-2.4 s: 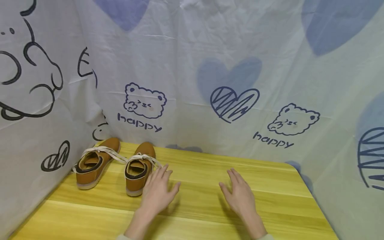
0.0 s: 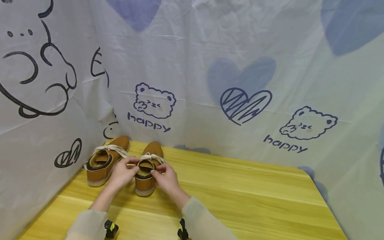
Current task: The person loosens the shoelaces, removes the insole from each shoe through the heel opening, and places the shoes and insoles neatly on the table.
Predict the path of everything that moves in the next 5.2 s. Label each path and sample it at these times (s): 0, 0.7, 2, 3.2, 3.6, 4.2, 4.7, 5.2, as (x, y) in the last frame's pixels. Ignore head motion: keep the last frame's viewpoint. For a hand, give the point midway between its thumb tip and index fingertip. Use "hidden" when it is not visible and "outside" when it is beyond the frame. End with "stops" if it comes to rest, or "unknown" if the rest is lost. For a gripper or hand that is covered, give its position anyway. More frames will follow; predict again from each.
brown leather shoe with white laces: (148, 168) (163, 174) (195, 188) (197, 213) stops
left hand: (141, 161) (157, 168) (191, 190) (191, 202) stops
right hand: (155, 167) (173, 171) (202, 187) (215, 202) (214, 196) (203, 187) (198, 191) (199, 192)

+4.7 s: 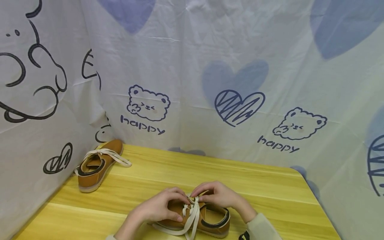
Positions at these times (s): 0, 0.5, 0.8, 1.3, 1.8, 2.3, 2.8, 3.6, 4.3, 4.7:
right hand: (194, 193) (194, 194) (196, 192) (201, 187) (208, 188) (192, 189) (190, 197) (191, 190) (195, 185) (197, 181)

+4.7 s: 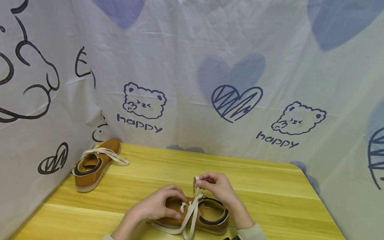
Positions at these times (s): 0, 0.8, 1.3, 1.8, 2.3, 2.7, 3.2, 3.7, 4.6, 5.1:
right hand: (195, 179) (200, 173) (202, 169) (208, 165) (215, 162) (219, 160) (225, 158) (231, 156) (243, 154) (248, 153)

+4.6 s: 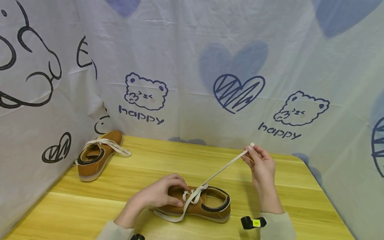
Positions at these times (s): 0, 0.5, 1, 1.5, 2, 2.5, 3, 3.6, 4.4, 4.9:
right hand: (245, 144) (250, 144) (254, 144) (261, 144) (270, 144) (277, 144) (284, 145) (286, 146) (229, 156) (219, 162)

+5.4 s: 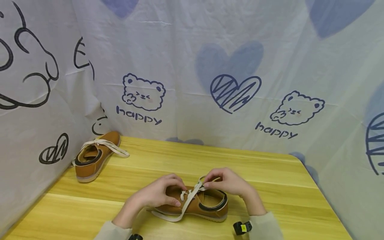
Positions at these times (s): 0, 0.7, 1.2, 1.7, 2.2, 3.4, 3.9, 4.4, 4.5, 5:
right hand: (202, 180) (191, 186) (192, 186) (192, 186) (191, 184) (192, 182) (192, 186) (195, 182) (195, 182) (191, 184)

